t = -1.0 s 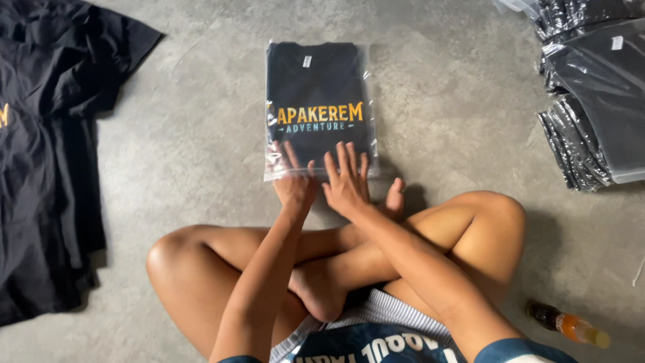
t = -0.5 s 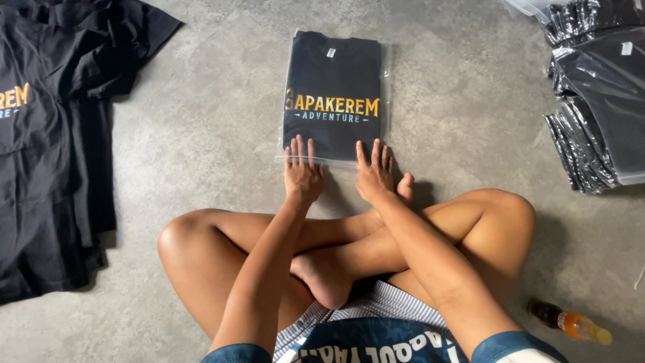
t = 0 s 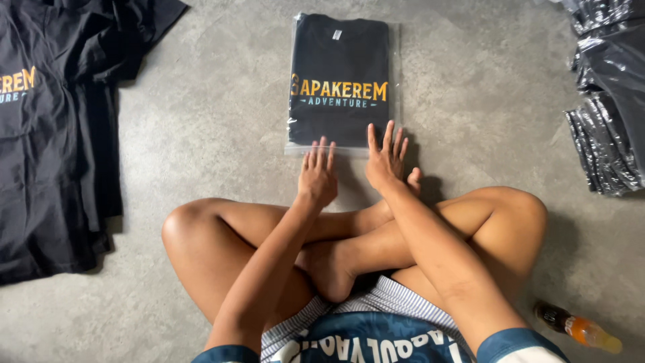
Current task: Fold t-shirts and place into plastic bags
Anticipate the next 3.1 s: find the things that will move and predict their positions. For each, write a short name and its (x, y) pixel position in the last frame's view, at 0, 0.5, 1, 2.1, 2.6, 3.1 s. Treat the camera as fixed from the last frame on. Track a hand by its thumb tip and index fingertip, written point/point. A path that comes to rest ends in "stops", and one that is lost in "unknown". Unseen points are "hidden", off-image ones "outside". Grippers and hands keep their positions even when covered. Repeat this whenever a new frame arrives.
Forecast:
folded black t-shirt in clear plastic bag: (342, 85) (345, 83) (340, 85) (337, 102) (339, 109) (440, 128)
left hand: (336, 181)/(333, 150) (292, 150)/(243, 136) (291, 155)/(242, 136) (321, 197)/(288, 139) (324, 151)/(297, 146) (377, 121)/(383, 118)
right hand: (372, 159)/(371, 131) (332, 172)/(320, 156) (303, 172)/(293, 155) (403, 140)/(423, 137) (386, 143)/(405, 145) (506, 121)/(535, 106)

